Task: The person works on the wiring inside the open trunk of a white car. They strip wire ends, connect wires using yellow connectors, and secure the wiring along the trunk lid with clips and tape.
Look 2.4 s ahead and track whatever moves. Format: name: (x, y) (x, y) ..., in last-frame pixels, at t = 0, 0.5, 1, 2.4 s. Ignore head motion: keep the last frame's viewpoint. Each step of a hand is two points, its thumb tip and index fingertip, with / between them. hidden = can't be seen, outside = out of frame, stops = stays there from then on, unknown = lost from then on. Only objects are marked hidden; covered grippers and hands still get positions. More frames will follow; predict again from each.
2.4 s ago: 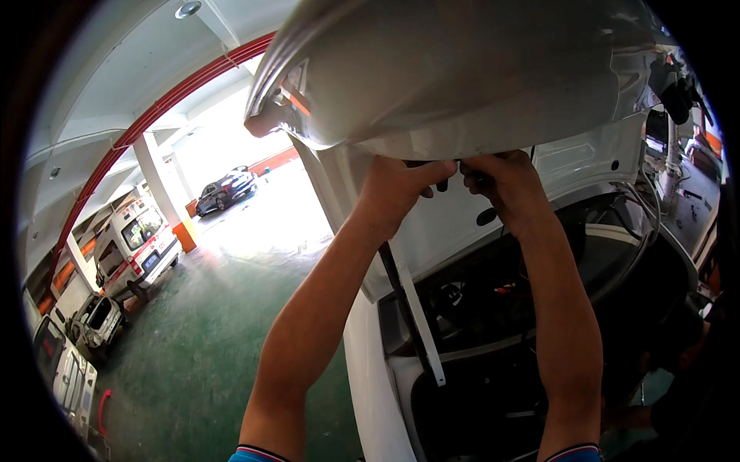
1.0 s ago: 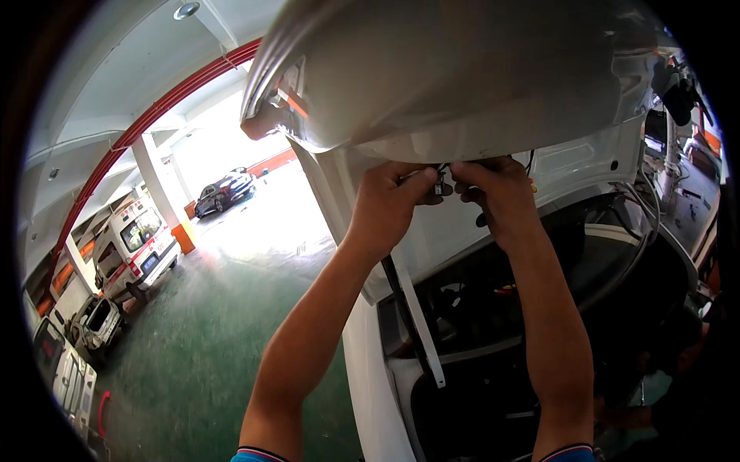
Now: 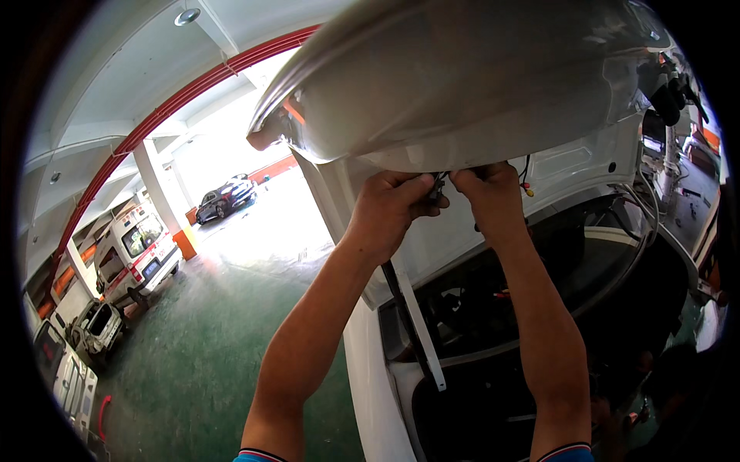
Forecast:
small wire connector with short leads: (436, 189) (442, 184) (422, 180) (420, 177)
left hand: (428, 175)/(438, 169) (441, 171)/(444, 169) (418, 168)/(421, 164) (428, 180)/(422, 172)
right hand: (457, 172)/(453, 171) (461, 174)/(456, 173) (450, 178)/(442, 173) (456, 139)/(449, 141)

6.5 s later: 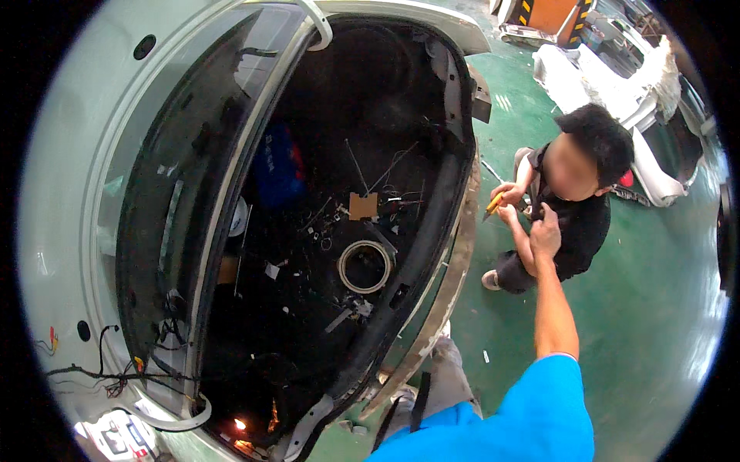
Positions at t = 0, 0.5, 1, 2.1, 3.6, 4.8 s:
yellow-handled cutting tool: (494, 204) (452, 248) (373, 319) (83, 414) (71, 376) (70, 385)
right hand: (531, 216)/(542, 203) (508, 226)/(503, 218) (373, 333)/(365, 313) unknown

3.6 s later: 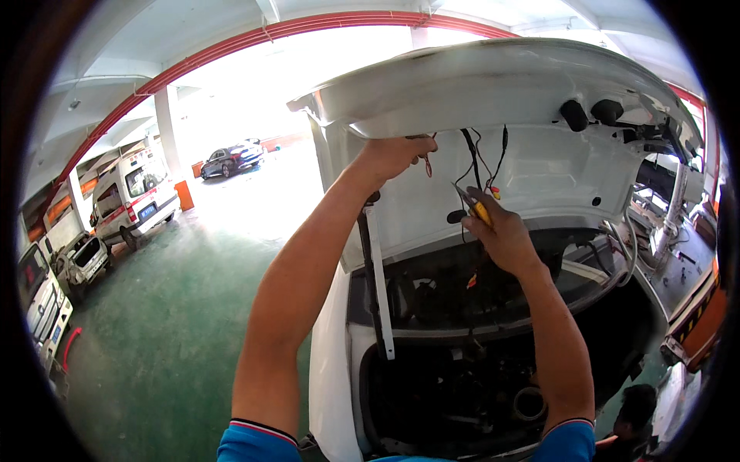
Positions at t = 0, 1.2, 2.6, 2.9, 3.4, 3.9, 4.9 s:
small wire connector with short leads: (425, 148) (432, 171) (444, 166) (443, 164) (428, 169) (406, 166) (406, 166)
yellow-handled cutting tool: (479, 209) (477, 205) (463, 190) (461, 187) (515, 291) (525, 377) hidden
long thin red wire: (482, 248) (482, 248) (482, 248) (482, 248) (482, 248) (482, 248) (496, 212)
left hand: (439, 142)/(431, 145) (439, 151)/(432, 156) (446, 148)/(448, 152) (445, 145)/(452, 148) (434, 145)/(439, 146) (390, 180)/(393, 170) (483, 162)/(483, 162)
right hand: (465, 220)/(470, 201) (448, 194)/(462, 202) (451, 200)/(458, 195) (452, 195)/(459, 191) (500, 295)/(504, 293) (509, 378)/(510, 376) (495, 433)/(497, 429)

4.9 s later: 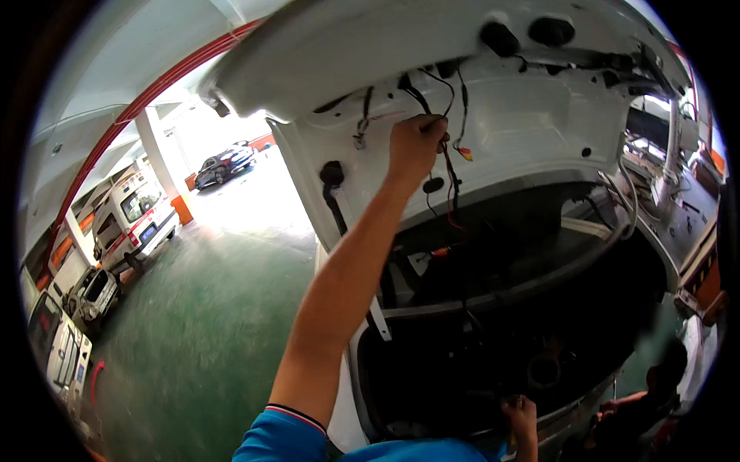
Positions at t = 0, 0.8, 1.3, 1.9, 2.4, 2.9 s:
long thin red wire: (449, 173) (472, 226) (466, 215) (459, 211) (446, 229) (488, 226)
left hand: (444, 124)/(446, 124) (451, 201)/(453, 198) (428, 201)/(431, 198) (428, 201)/(432, 193) (438, 217)/(440, 201) (409, 247)/(405, 238)
right hand: (506, 407)/(508, 403) (567, 432)/(562, 433) (579, 418)/(576, 419) (598, 370)/(599, 366) (459, 245)/(461, 222) (546, 201)/(542, 197)

